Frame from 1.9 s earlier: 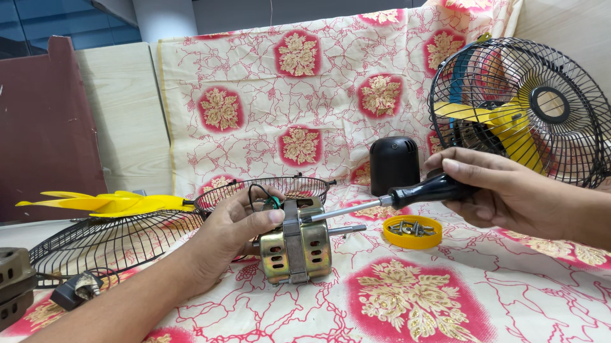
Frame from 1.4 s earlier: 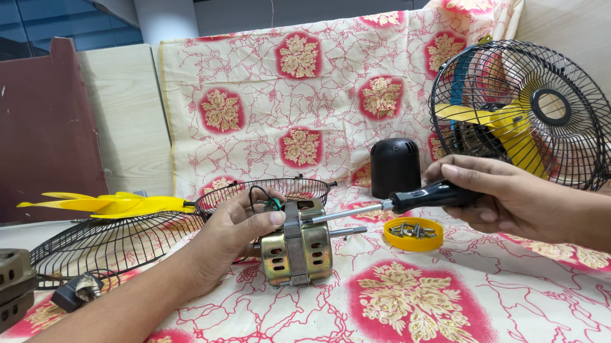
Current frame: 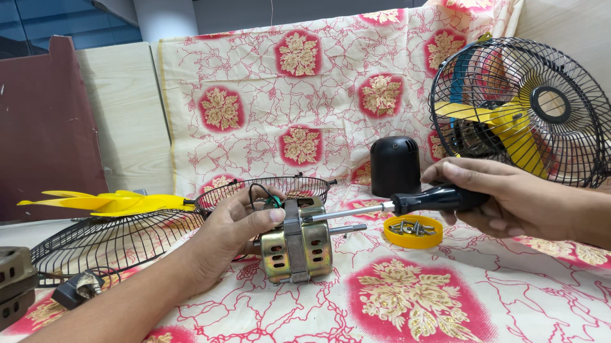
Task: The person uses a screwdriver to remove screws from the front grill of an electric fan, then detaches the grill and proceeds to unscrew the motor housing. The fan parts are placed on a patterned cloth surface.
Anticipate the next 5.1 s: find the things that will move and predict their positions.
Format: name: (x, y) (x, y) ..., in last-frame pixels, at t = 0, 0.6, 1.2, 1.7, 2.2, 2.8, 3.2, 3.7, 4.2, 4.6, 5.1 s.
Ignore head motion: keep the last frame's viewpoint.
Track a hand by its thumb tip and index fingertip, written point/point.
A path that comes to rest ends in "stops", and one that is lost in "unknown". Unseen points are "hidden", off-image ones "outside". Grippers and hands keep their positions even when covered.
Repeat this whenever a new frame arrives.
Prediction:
right hand: (466, 173)/(433, 185) (471, 161)/(441, 171) (457, 179)/(434, 162) (456, 180)/(432, 159) (458, 170)/(434, 163) (457, 181)/(435, 165) (454, 175)/(431, 166) (455, 179)/(435, 160) (455, 186)/(435, 163) (459, 190)/(435, 180) (449, 192)/(428, 185)

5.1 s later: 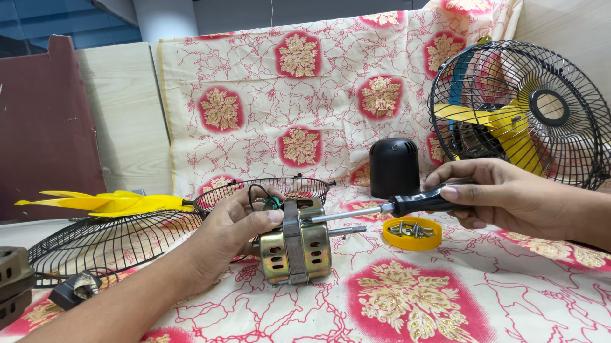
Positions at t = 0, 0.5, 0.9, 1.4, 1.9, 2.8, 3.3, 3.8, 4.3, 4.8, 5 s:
black-handled screwdriver: (399, 206) (399, 205) (397, 198) (398, 196) (398, 195) (399, 203) (399, 204) (399, 205) (400, 195) (378, 177) (392, 173)
left hand: (278, 215)/(280, 201) (277, 215)/(280, 201) (277, 216)/(280, 201) (278, 217)/(280, 200) (278, 215)/(279, 200) (277, 216)/(280, 200) (275, 216)/(281, 202) (273, 214)/(280, 203) (273, 218)/(248, 169) (270, 235)/(271, 224) (266, 239)/(271, 227)
right hand: (448, 193)/(427, 186) (451, 178)/(427, 181) (457, 187)/(432, 164) (456, 184)/(437, 166) (458, 188)/(437, 168) (447, 196)/(431, 183) (439, 214)/(426, 187) (440, 211)/(427, 188) (450, 199)/(434, 185) (418, 167)/(409, 190) (388, 177)/(385, 187)

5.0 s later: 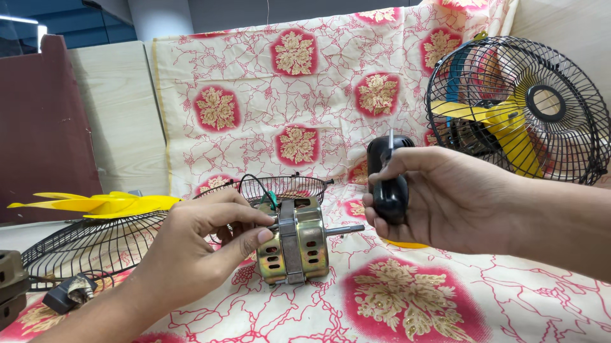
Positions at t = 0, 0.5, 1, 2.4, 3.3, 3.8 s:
black-handled screwdriver: (390, 170) (336, 159) (332, 161) (376, 139) (395, 142) (393, 142)
long thin metal bolt: (287, 221) (289, 221) (290, 223) (348, 187) (361, 179) (360, 184)
left hand: (264, 237)/(269, 225) (263, 233)/(268, 230) (268, 233)/(270, 232) (329, 192)/(331, 185) (347, 185)/(348, 180) (352, 192)/(350, 184)
right hand: (385, 173)/(382, 184) (305, 214)/(337, 213) (310, 220)/(328, 209) (367, 183)/(369, 190) (380, 178)/(376, 178) (378, 182)/(375, 180)

